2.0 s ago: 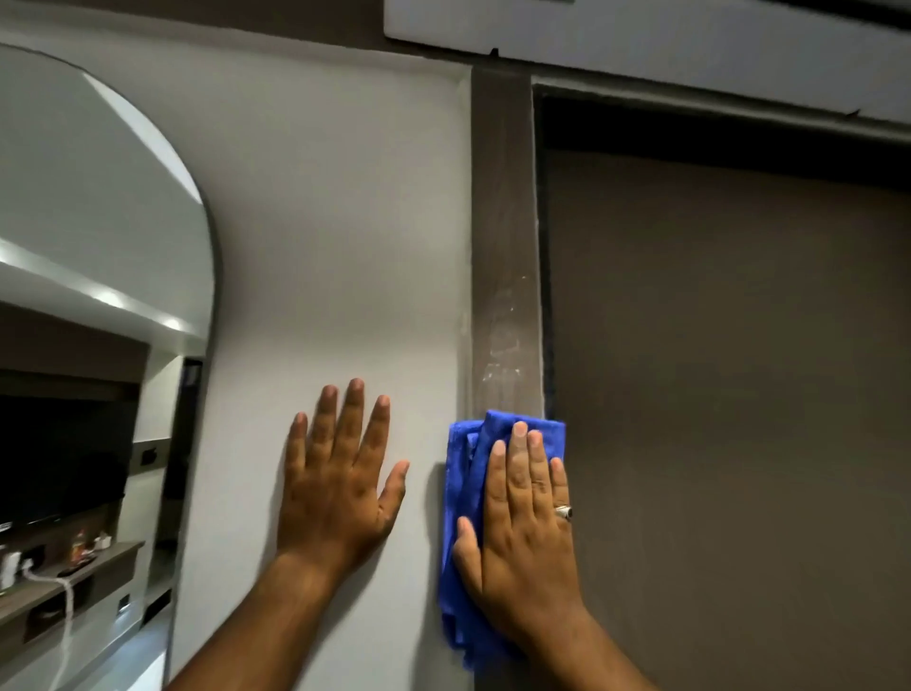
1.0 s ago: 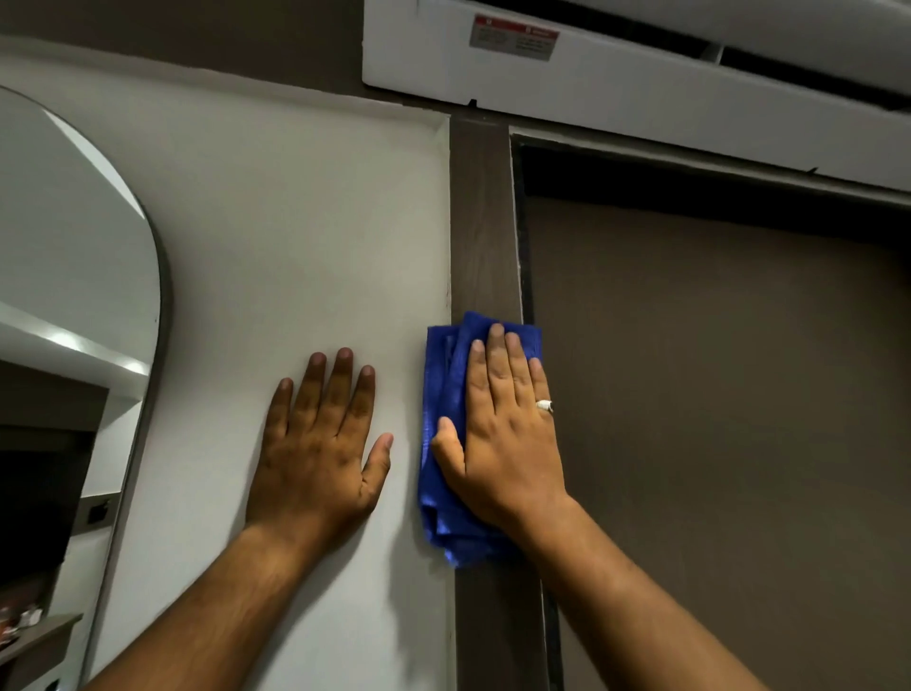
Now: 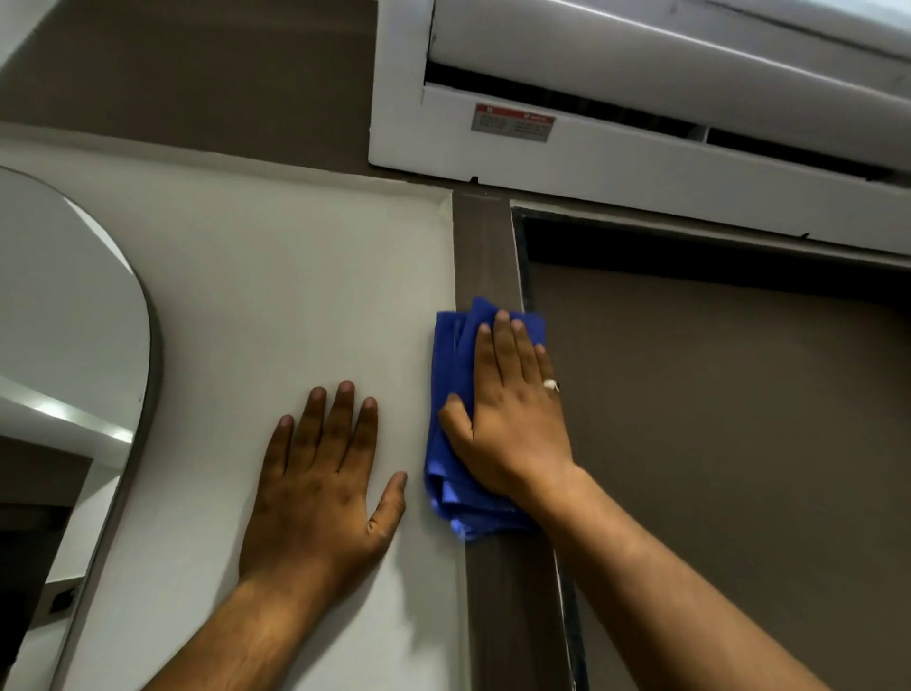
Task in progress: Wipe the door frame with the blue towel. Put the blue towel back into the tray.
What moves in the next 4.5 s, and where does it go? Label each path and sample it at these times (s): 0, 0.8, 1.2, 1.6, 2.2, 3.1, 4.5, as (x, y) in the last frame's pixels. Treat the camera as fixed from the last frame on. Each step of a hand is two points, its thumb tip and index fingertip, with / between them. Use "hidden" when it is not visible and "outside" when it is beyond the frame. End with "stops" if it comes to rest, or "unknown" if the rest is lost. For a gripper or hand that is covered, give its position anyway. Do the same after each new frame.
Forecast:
folded blue towel: (487, 417) (480, 328) (484, 371) (505, 598) outside outside hidden
left hand: (399, 477)/(363, 396) (400, 484)/(363, 399) (396, 493)/(359, 407) (377, 574)/(343, 487) outside outside unknown
right hand: (447, 390)/(489, 314) (445, 309)/(482, 251) (449, 361)/(484, 295) (457, 591)/(494, 486) (548, 671)/(592, 622) unknown

